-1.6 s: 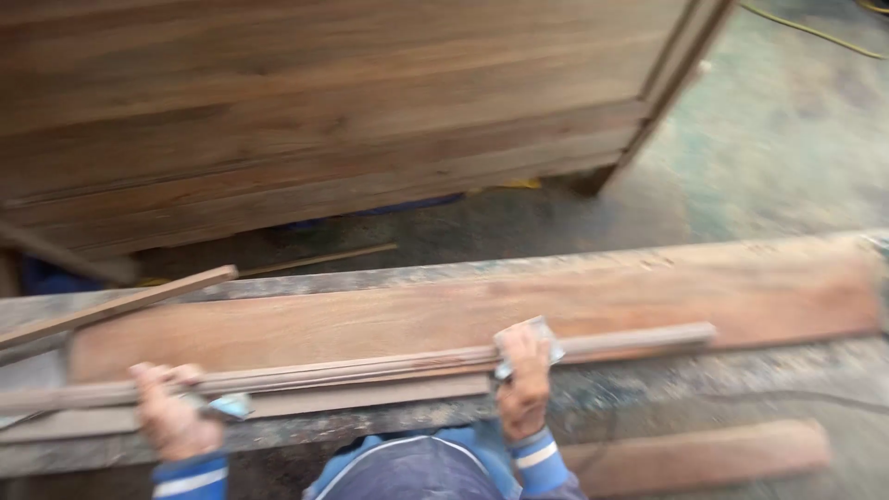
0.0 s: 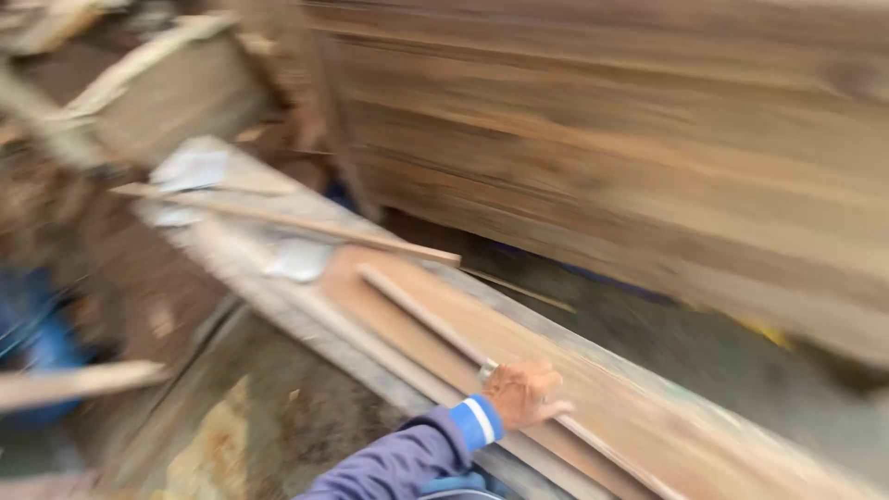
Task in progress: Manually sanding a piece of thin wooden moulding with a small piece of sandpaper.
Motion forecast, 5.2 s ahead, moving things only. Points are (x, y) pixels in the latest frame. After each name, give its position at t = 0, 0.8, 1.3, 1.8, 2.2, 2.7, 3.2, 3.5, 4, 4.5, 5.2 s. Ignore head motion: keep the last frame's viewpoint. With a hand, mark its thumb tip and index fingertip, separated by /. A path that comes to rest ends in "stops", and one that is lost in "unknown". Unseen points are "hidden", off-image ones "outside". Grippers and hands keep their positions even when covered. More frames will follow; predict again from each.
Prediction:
long thin grooved wooden moulding: hidden (627, 457) (664, 480) (674, 490) (674, 494) (674, 492) (671, 489) (636, 458) (640, 454) (645, 455) (683, 494)
folded pale sandpaper piece: hidden (607, 401) (593, 394) (598, 393) (593, 390) (590, 392) (607, 401) (612, 404) (624, 411) (626, 409) (605, 401)
left hand: (567, 407)/(550, 387) (641, 464)/(668, 454) (626, 453)/(644, 441) (626, 458)/(654, 442) (615, 451)/(651, 438) (618, 453)/(651, 439) (643, 464)/(667, 447) (652, 467)/(674, 449) (666, 472)/(695, 460) (669, 474)/(699, 458) (641, 462)/(670, 445)

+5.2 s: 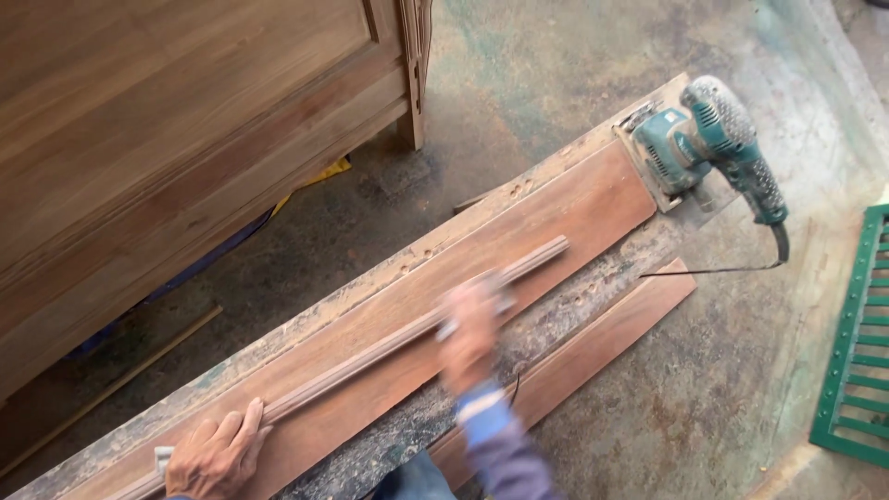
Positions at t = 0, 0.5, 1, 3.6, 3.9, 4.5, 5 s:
small grey sandpaper piece: (476, 303) (484, 289) (511, 280) (552, 225) (453, 304) (452, 310) (401, 343)
folded pale sandpaper piece: (164, 460) (162, 465) (159, 466) hidden hidden hidden (190, 460)
right hand: (479, 305)/(463, 297) (480, 285)/(470, 286) (493, 284)/(492, 268) (533, 234)/(533, 218) (431, 322)/(427, 303) (435, 325)/(423, 317) (390, 366)/(382, 346)

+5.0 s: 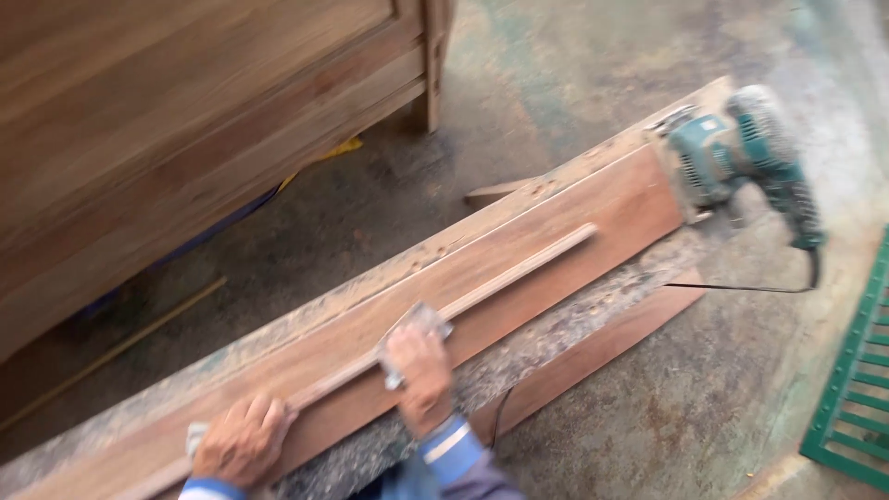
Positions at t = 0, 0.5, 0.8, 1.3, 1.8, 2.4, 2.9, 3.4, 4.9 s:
long thin grooved wooden moulding: (340, 378) (288, 402) (292, 403) (307, 394) (370, 356) (358, 362) (336, 377) (323, 400) (263, 414)
small grey sandpaper piece: (414, 339) (352, 368) (506, 287) (560, 249) (597, 232) (585, 241) (483, 301) (382, 418) (247, 451)
folded pale sandpaper piece: (197, 437) (199, 432) (200, 436) (201, 432) (199, 433) (195, 436) (193, 438) (192, 457) (240, 447)
left hand: (292, 418)/(282, 400) (298, 412)/(280, 407) (297, 414)/(279, 413) (297, 414)/(281, 407) (292, 414)/(276, 399) (292, 413)/(278, 397) (290, 416)/(277, 399) (293, 428)/(277, 410) (305, 401)/(295, 385)
right hand: (402, 362)/(394, 340) (350, 382)/(351, 365) (493, 298)/(490, 280) (554, 278)/(544, 243) (565, 230)/(558, 231) (562, 246)/(550, 237) (473, 309)/(458, 315) (381, 420)/(366, 417) (452, 344)/(441, 340)

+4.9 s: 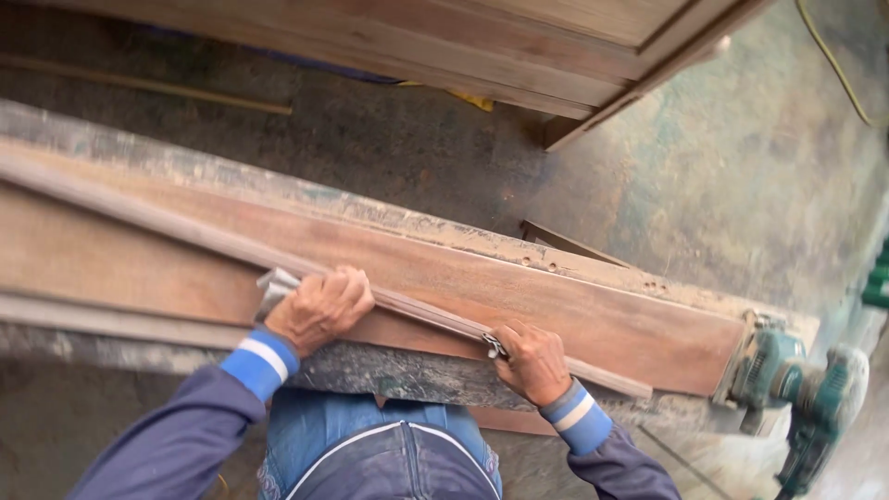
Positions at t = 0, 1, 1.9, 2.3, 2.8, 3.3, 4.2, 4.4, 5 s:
long thin grooved wooden moulding: (313, 274) (306, 272) (316, 278) (358, 289) (386, 292) (395, 294) (410, 296) stops
small grey sandpaper piece: (278, 293) (277, 295) (276, 294) (275, 297) (275, 294) (264, 291) hidden hidden (258, 284)
folded pale sandpaper piece: (275, 285) (278, 284) (276, 283) (274, 287) (275, 284) (264, 280) (265, 281) (265, 281) (259, 275)
small metal scraper: (496, 347) (521, 327) (494, 327) (540, 341) (556, 349) (582, 356) (719, 389) (706, 383) (662, 366)
left hand: (353, 293)/(358, 273) (356, 287)/(354, 279) (352, 287)/(355, 276) (347, 283)/(352, 273) (343, 285)/(351, 272) (326, 279)/(335, 265) stops
right hand: (497, 347)/(495, 338) (524, 326)/(524, 322) (496, 324)/(499, 324) (545, 339)/(544, 334) (556, 343)/(561, 340) (588, 344)/(593, 350) (722, 395)/(719, 394) (703, 374)/(700, 368) (664, 367)/(663, 357)

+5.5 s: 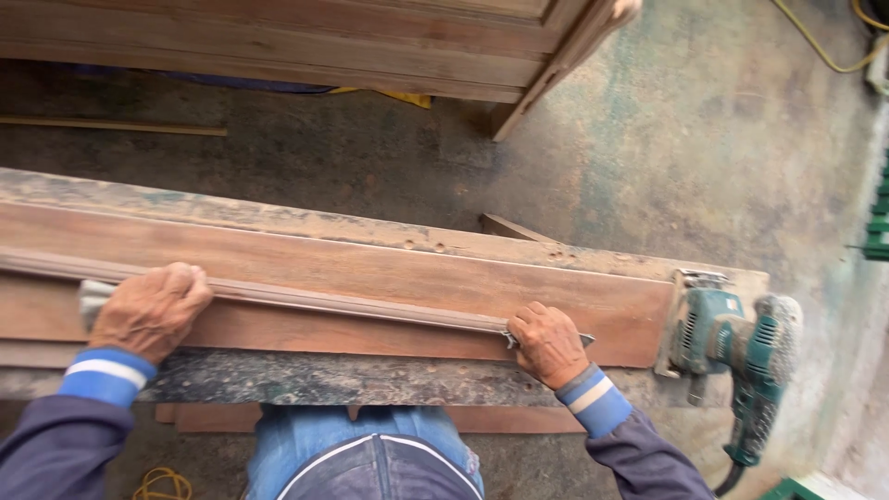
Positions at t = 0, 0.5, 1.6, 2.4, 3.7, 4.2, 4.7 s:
long thin grooved wooden moulding: (264, 293) (159, 277) (210, 300) (155, 302) (285, 303) (292, 309) (300, 304)
small grey sandpaper piece: (96, 306) (96, 301) (87, 294) (392, 338) (547, 356) (568, 356) (584, 364)
folded pale sandpaper piece: (94, 294) (93, 291) (88, 285) (98, 278) (119, 265) (109, 272) (109, 265)
small metal scraper: (514, 339) (415, 325) (633, 417) hidden hidden hidden hidden
left hand: (181, 285)/(189, 275) (187, 283)/(193, 272) (201, 312)/(196, 289) (214, 318)/(201, 298) (212, 313)/(207, 286) (211, 321)/(211, 288) (210, 315)/(203, 282)
right hand: (519, 344)/(517, 334) (427, 331)/(422, 322) (633, 416)/(641, 399) (367, 334)/(361, 315) (497, 328)/(502, 315) (541, 341)/(558, 328) (582, 356)/(592, 347)

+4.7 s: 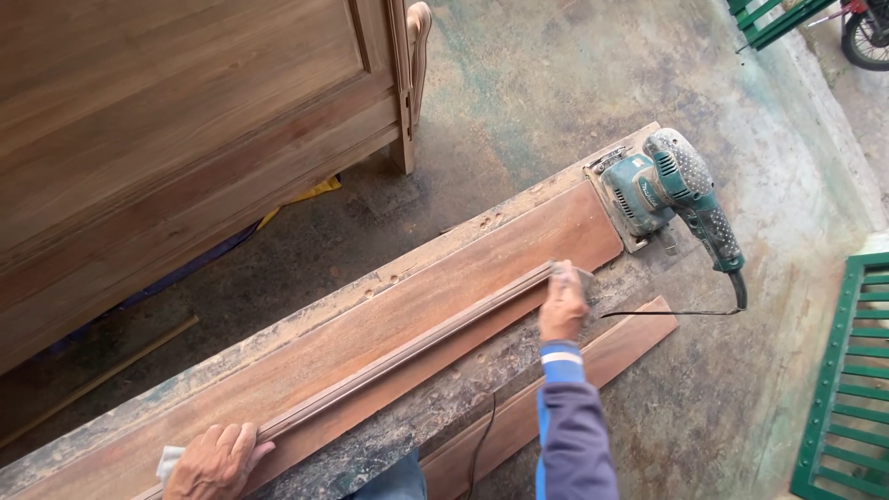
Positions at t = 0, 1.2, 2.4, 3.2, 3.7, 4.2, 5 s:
long thin grooved wooden moulding: (333, 394) (328, 406) (306, 413) (271, 436) (275, 432) (289, 425) (291, 421)
small grey sandpaper piece: (569, 282) (545, 313) (370, 389) (467, 353) (401, 378) (382, 384) (508, 310)
folded pale sandpaper piece: (169, 462) (179, 458) (179, 457) (180, 462) (183, 458) stops
left hand: (270, 450)/(249, 428) (280, 450)/(270, 423) (282, 438)/(265, 424) (280, 442)/(258, 427) (284, 441)/(262, 431) (286, 436)/(265, 428) (284, 439)/(265, 422)
right hand: (563, 277)/(566, 265) (532, 306)/(541, 293) (357, 401)/(362, 371) (435, 358)/(440, 340) (393, 384)/(388, 367) (382, 387)/(375, 372) (480, 322)/(478, 301)

